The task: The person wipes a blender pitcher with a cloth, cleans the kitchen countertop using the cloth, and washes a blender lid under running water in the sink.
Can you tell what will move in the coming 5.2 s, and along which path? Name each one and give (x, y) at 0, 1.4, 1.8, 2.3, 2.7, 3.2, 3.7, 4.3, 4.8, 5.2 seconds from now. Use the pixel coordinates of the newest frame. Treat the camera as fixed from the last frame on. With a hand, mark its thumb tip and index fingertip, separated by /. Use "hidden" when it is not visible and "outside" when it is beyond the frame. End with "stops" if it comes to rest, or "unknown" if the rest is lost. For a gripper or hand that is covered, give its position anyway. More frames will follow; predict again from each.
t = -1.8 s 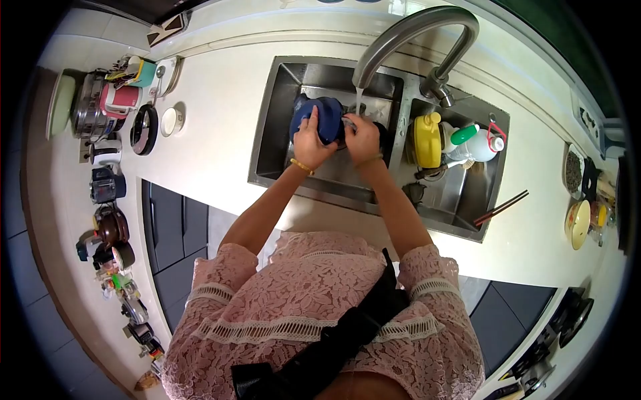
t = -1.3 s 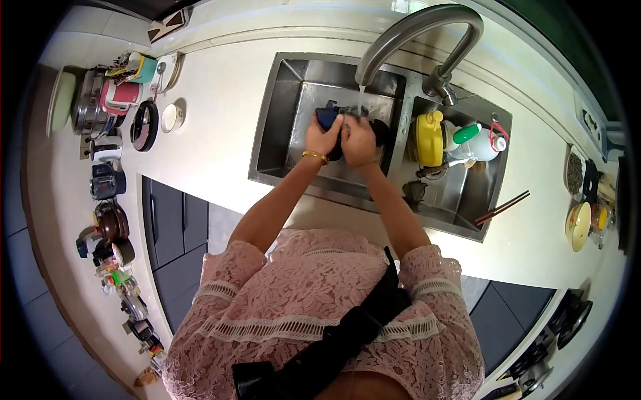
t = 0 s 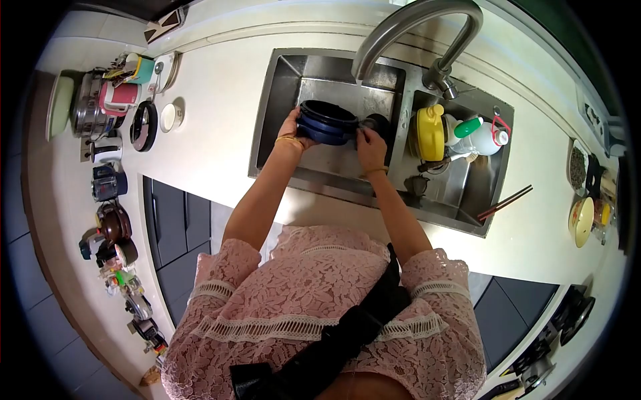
dark blue blender lid: (327, 122) (316, 125) (316, 122) (332, 126) (323, 115) (328, 133) (320, 138) (317, 137) (312, 134) (311, 132)
gray dishcloth: (365, 126) (351, 127) (336, 119) (355, 115) (337, 126) (350, 143) (334, 129) (343, 134) (346, 152) (348, 129)
left hand: (298, 104)/(313, 108) (304, 116)/(302, 118) (332, 130)/(305, 117) (340, 162)/(323, 122) (333, 119)/(322, 116) (326, 144)/(313, 120) (318, 130)/(317, 123) (316, 139)/(308, 123) (296, 127)/(299, 123) (296, 126)/(298, 125)
right hand: (358, 131)/(359, 131) (346, 131)/(346, 133) (330, 128)/(334, 118) (347, 113)/(347, 110) (337, 129)/(338, 119) (350, 110)/(351, 112) (332, 124)/(333, 118) (343, 116)/(343, 113) (347, 124)/(344, 123) (352, 110)/(349, 111)

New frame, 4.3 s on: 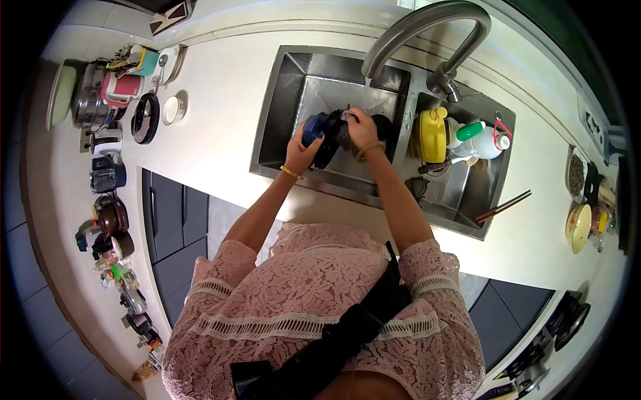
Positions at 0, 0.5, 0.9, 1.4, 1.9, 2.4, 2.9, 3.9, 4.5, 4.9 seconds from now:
dark blue blender lid: (322, 135) (317, 132) (316, 129) (319, 132) (321, 132) (324, 126) (320, 133) (323, 132) (324, 124) (332, 116)
gray dishcloth: (347, 133) (349, 151) (352, 128) (349, 118) (350, 106) (353, 133) (355, 129) (349, 113) (350, 108) (355, 118)
left hand: (320, 136)/(312, 121) (301, 124)/(304, 120) (301, 123)/(303, 122) (299, 114)/(305, 116) (307, 117)/(311, 117) (318, 130)/(313, 110) (321, 152)/(308, 121) (324, 139)/(318, 118) (321, 125)/(314, 109) (326, 125)/(322, 101)
right hand: (348, 114)/(347, 112) (351, 123)/(348, 122) (357, 109)/(353, 111) (352, 117)/(351, 106) (346, 118)/(350, 105) (345, 120)/(357, 120) (343, 124)/(352, 117) (348, 130)/(350, 124) (351, 128)/(348, 118) (355, 130)/(353, 113)

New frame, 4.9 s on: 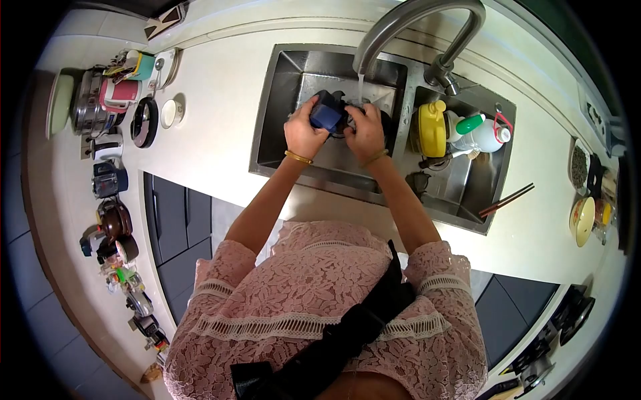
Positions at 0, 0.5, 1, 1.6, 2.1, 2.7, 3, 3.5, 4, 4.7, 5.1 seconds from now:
dark blue blender lid: (327, 113) (321, 107) (320, 112) (326, 118) (327, 117) (325, 119) (312, 112) (311, 123) (312, 110) (321, 121) (326, 120)
gray dishcloth: (352, 115) (343, 124) (347, 117) (350, 143) (342, 146) (353, 139) (351, 137) (350, 107) (348, 130) (334, 122) (344, 121)
left hand: (322, 122)/(317, 99) (319, 123)/(312, 97) (324, 129)/(314, 102) (320, 137)/(326, 110) (319, 131)/(325, 107) (315, 118)/(308, 105) (284, 98)/(296, 97) (286, 121)/(299, 115) (280, 98)/(289, 108) (324, 127)/(316, 107) (325, 133)/(321, 106)
right hand: (351, 127)/(349, 110) (339, 131)/(342, 113) (343, 115)/(345, 101) (351, 108)/(355, 106) (351, 108)/(352, 111) (347, 113)/(342, 118) (353, 114)/(346, 119) (349, 98)/(349, 90) (345, 125)/(350, 114) (334, 131)/(328, 113) (344, 121)/(344, 110)

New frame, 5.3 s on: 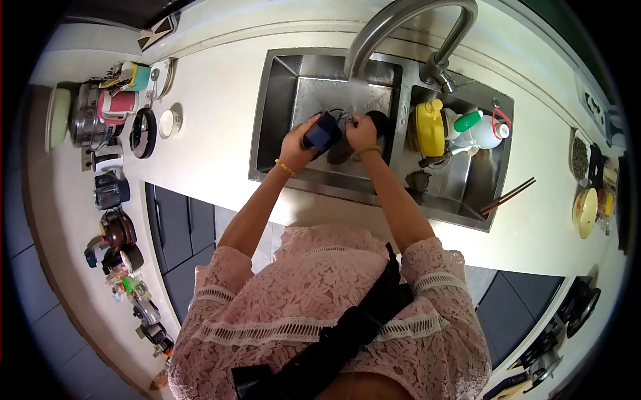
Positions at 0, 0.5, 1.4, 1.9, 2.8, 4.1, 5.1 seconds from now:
dark blue blender lid: (322, 133) (306, 129) (311, 131) (308, 128) (341, 120) (326, 115) (327, 120)
gray dishcloth: (342, 143) (346, 129) (325, 118) (326, 115) (363, 110) (334, 120) (339, 148)
left hand: (319, 145)/(318, 117) (282, 115)/(293, 118) (298, 105)/(304, 115) (287, 104)/(299, 109) (336, 101)/(335, 109) (315, 103)/(315, 113) (328, 106)/(318, 104)
right hand: (350, 120)/(351, 114) (346, 113)/(345, 108) (332, 124)/(326, 109) (336, 131)/(343, 102) (351, 114)/(362, 106) (321, 133)/(323, 128) (342, 154)/(340, 148)

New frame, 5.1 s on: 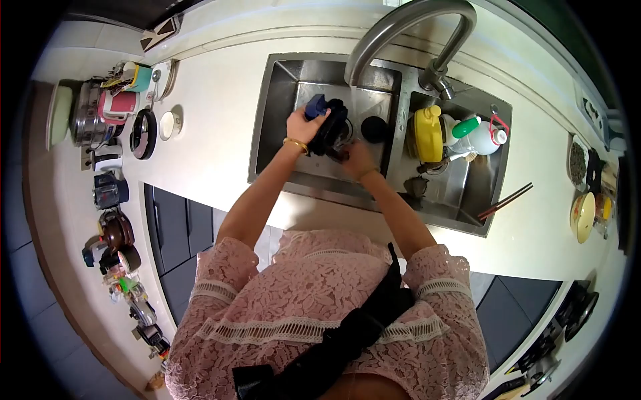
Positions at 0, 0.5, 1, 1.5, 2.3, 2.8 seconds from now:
dark blue blender lid: (327, 125) (356, 123) (354, 111) (340, 113) (359, 130) (356, 106)
gray dishcloth: (339, 153) (352, 159) (352, 161) (347, 160) (343, 163) (351, 160)
left hand: (328, 112)/(318, 110) (347, 126)/(367, 110) (354, 131)/(373, 121) (336, 140)/(362, 127) (366, 110)/(346, 103) (366, 125)/(366, 104)
right hand: (341, 159)/(339, 153) (367, 140)/(376, 129) (367, 132)/(365, 130) (351, 140)/(351, 133) (355, 158)/(349, 153) (392, 139)/(389, 133)

